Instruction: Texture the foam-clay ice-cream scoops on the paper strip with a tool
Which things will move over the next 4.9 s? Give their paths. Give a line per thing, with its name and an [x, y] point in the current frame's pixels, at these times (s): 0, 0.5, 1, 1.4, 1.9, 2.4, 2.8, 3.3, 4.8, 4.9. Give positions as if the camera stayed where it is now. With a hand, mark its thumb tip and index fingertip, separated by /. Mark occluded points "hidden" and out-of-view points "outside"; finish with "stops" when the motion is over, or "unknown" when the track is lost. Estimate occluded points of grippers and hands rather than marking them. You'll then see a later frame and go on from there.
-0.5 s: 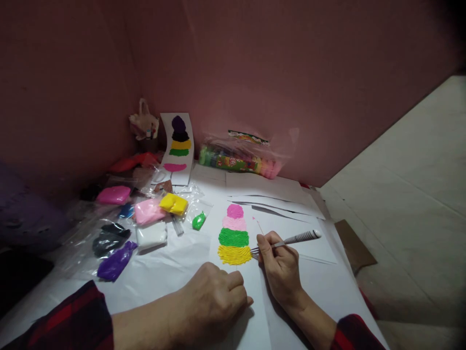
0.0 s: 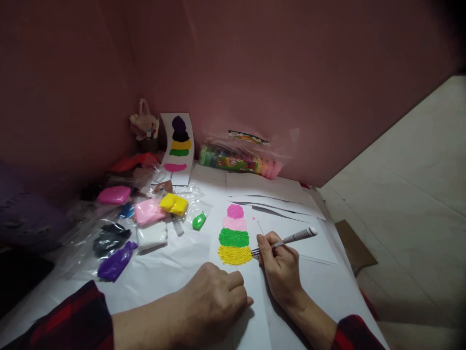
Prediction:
metal fork with white-tipped handle: [283, 241] [282, 241] [280, 241] [280, 241] [281, 241] [280, 241] [280, 241] [278, 241] [281, 318] [269, 333]
left hand: [250, 296]/[238, 305] [249, 295]/[237, 304] [250, 296]/[237, 305] [250, 294]/[238, 303] [250, 295]/[238, 304] [249, 295]/[238, 304] [249, 293]/[237, 304] [249, 294]/[238, 303] [266, 324]/[265, 280] [266, 336]/[272, 301]
right hand: [260, 236]/[266, 259] [259, 236]/[266, 259] [256, 237]/[263, 259] [258, 236]/[263, 258] [258, 236]/[263, 257] [257, 237]/[262, 257] [256, 237]/[262, 257] [255, 237]/[261, 258] [240, 292]/[249, 300] [233, 298]/[254, 314]

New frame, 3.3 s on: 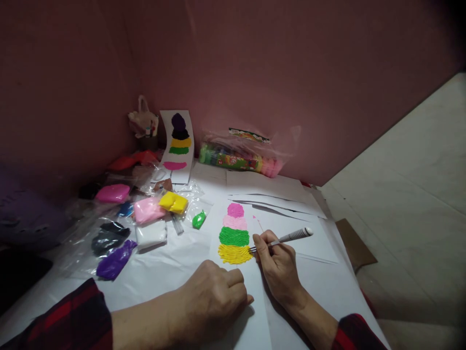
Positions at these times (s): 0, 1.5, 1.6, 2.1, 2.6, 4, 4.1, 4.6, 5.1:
metal fork with white-tipped handle: [280, 240] [282, 318] [270, 334] [250, 326] [231, 319] [216, 241] [216, 242] [216, 242] [212, 244]
left hand: [249, 293]/[238, 303] [267, 325]/[266, 280] [268, 337]/[273, 302] [269, 337]/[259, 330] [253, 317]/[251, 314] [228, 237]/[229, 258] [227, 238]/[228, 258] [223, 239]/[224, 258] [219, 242]/[218, 259]
right hand: [256, 236]/[262, 257] [240, 292]/[249, 300] [233, 297]/[255, 313] [244, 311]/[253, 322] [250, 305]/[249, 310] [249, 248]/[250, 272] stops

